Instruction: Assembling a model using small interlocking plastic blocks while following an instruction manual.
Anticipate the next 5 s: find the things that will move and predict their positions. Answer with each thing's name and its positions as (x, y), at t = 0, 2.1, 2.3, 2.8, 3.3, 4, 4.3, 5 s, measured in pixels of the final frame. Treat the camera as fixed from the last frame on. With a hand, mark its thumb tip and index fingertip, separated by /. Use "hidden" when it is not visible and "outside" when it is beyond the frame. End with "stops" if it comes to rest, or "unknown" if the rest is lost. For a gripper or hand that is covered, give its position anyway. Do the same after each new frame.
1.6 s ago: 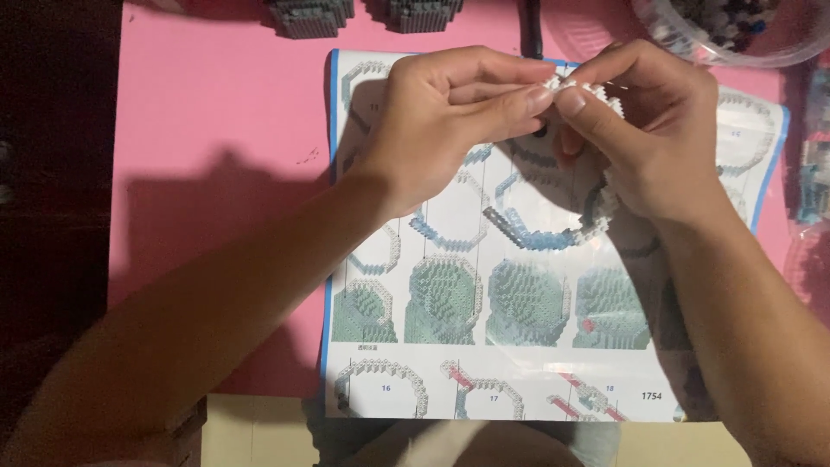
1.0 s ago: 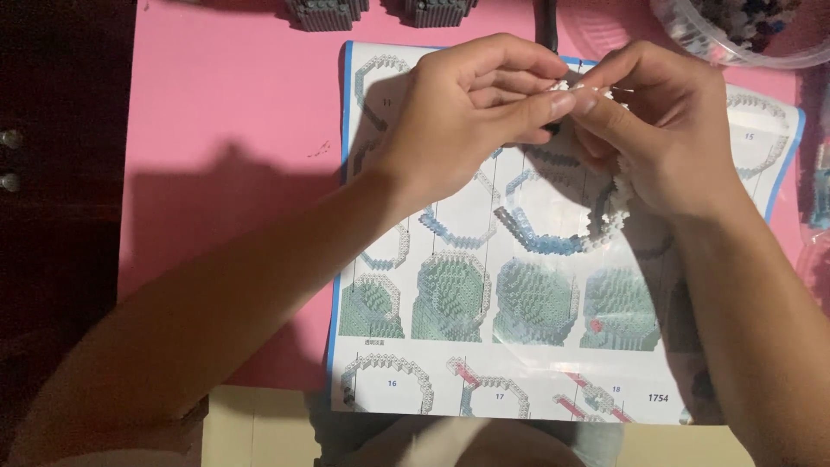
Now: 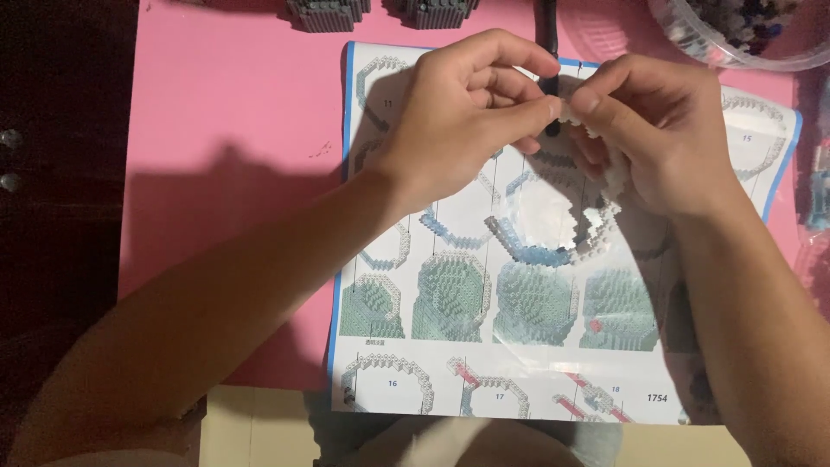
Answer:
curved white and blue block assembly: (610, 208) (599, 221) (604, 224) (605, 223) (620, 214) (595, 219) (611, 198) (625, 196)
small white block: hidden hidden hidden hidden hidden hidden (584, 84) (574, 66)
left hand: (559, 107)/(557, 76) (543, 117)/(567, 109) (549, 120)/(571, 113) (547, 122)/(566, 116) (573, 113)/(585, 112) (566, 91)/(574, 113) (565, 86)/(572, 104) (563, 71)/(556, 87)

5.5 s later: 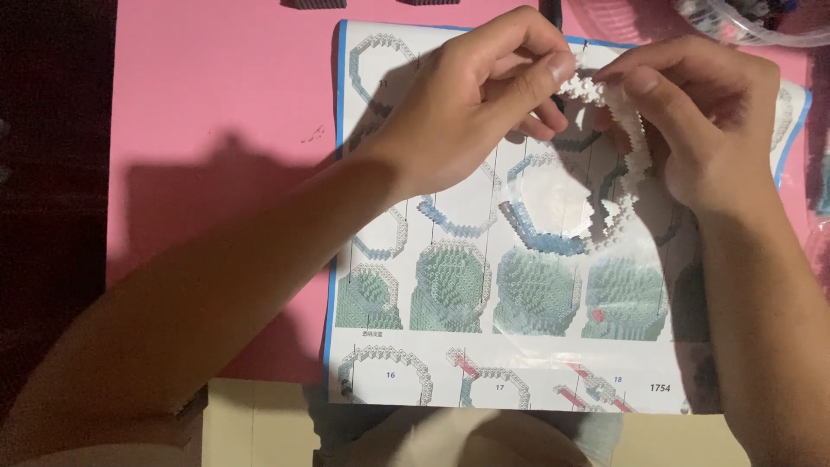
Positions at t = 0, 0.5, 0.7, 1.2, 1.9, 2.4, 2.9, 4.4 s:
curved white and blue block assembly: (633, 192) (627, 187) (631, 187) (629, 187) (634, 205) (637, 204) (638, 205) (620, 205)
small white block: (578, 58) (567, 45) (578, 49) (572, 37) (580, 82) (587, 90) (590, 89) hidden
left hand: (566, 65)/(562, 84) (558, 52)/(564, 68) (565, 58)/(566, 73) (558, 52)/(560, 49) (571, 90)/(573, 89) (580, 103)/(579, 102) (582, 100)/(581, 103) (577, 104)/(563, 113)
right hand: (625, 70)/(607, 79) (634, 74)/(604, 76) (650, 76)/(603, 76) (638, 83)/(602, 77) (599, 105)/(593, 113) (593, 108)/(593, 114) (592, 107)/(596, 114) (596, 110)/(579, 136)

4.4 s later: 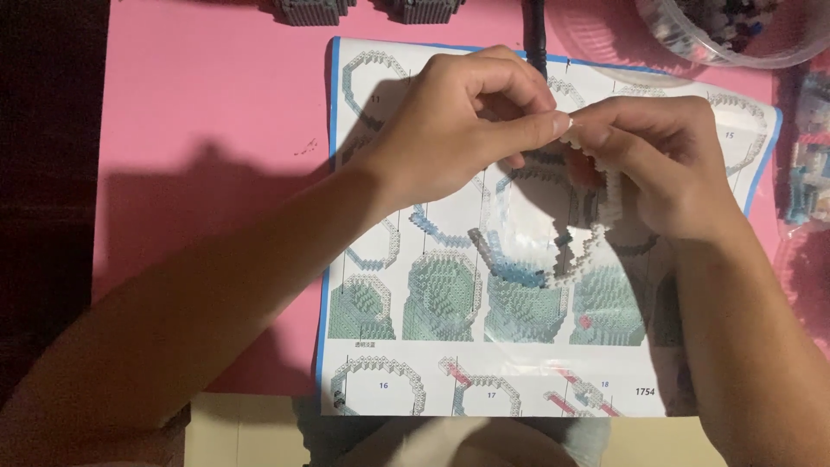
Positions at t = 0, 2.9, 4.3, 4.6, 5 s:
curved white and blue block assembly: (607, 218) (560, 242) (601, 252) (611, 242) (609, 263)
small white block: hidden hidden hidden (576, 111) (582, 144)
left hand: (566, 123)/(552, 130) (559, 123)/(544, 123) (555, 88)/(575, 87) (563, 113)/(579, 98) (567, 149)/(582, 136)
right hand: (582, 127)/(566, 152) (748, 34)/(747, 12) (566, 164)/(571, 142) (577, 160)/(593, 147) (571, 189)/(586, 167)

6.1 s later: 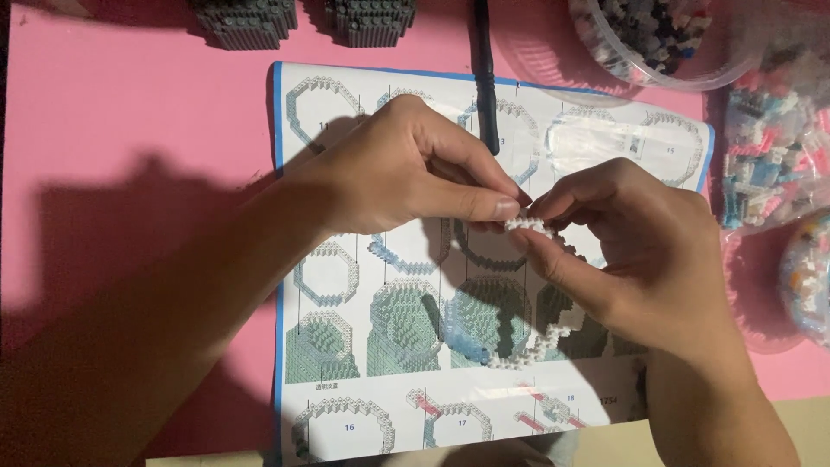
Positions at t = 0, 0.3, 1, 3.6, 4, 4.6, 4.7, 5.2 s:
curved white and blue block assembly: (568, 322) (564, 325) (562, 322) (542, 303) (535, 306) (535, 306) (535, 306) (558, 287)
small white block: hidden hidden hidden hidden hidden (518, 158) (504, 125) (515, 135)
left hand: (509, 217)/(520, 199) (510, 223)/(519, 209) (514, 232)/(522, 215) (511, 194)/(497, 166) (520, 196)/(528, 194) (509, 156)/(508, 156) (500, 129)/(494, 132) (503, 139)/(515, 126)

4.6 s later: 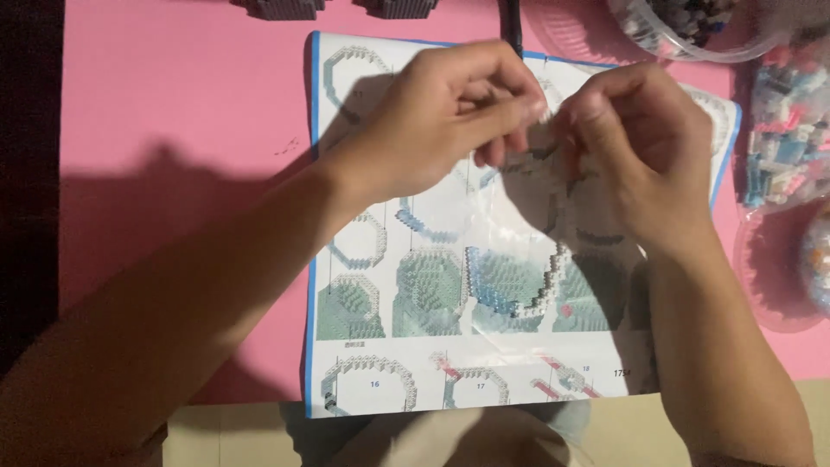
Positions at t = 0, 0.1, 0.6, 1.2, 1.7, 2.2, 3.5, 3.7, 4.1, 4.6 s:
curved white and blue block assembly: (563, 253) (563, 253) (586, 233) (594, 220) (594, 215) stops
small white block: (547, 113) (538, 74) (546, 89) (556, 109) (557, 108) (561, 108) (562, 104) stops
left hand: (540, 107)/(539, 109) (534, 77)/(527, 83) (534, 92)/(546, 81) (545, 112)/(553, 99) stops
right hand: (580, 98)/(582, 112) (547, 141)/(566, 129) (546, 155)/(556, 133) (564, 126)/(566, 131) (564, 122)/(568, 130) (564, 119)/(570, 128) stops

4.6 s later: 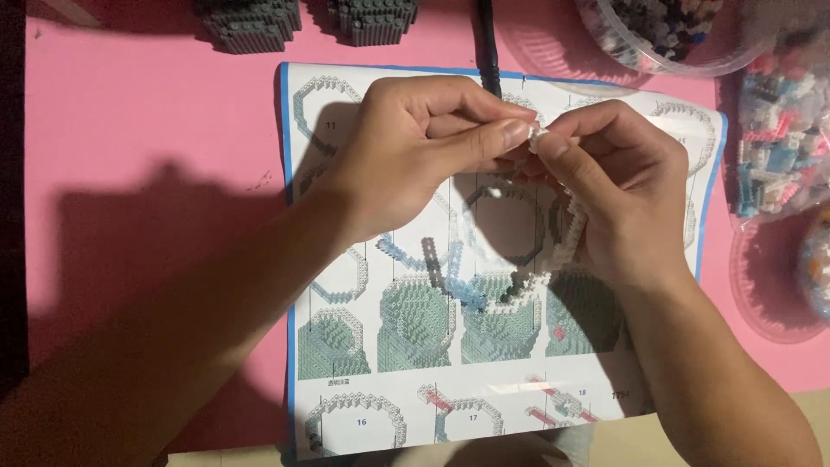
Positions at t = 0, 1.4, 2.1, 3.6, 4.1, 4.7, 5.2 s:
curved white and blue block assembly: (568, 248) (562, 247) (560, 257) (556, 264) (564, 271) (558, 273) (557, 288)
left hand: (519, 134)/(529, 121) (529, 131)/(539, 112) (520, 151)/(499, 164) (520, 158)/(484, 174) (526, 156)/(500, 184) (515, 177)/(503, 192) (528, 186)/(535, 171)
right hand: (543, 139)/(549, 149) (545, 141)/(553, 153) (547, 148)/(535, 156) (531, 160)/(540, 153) (534, 166)/(547, 157) (669, 82)/(655, 92) outside/(665, 11)

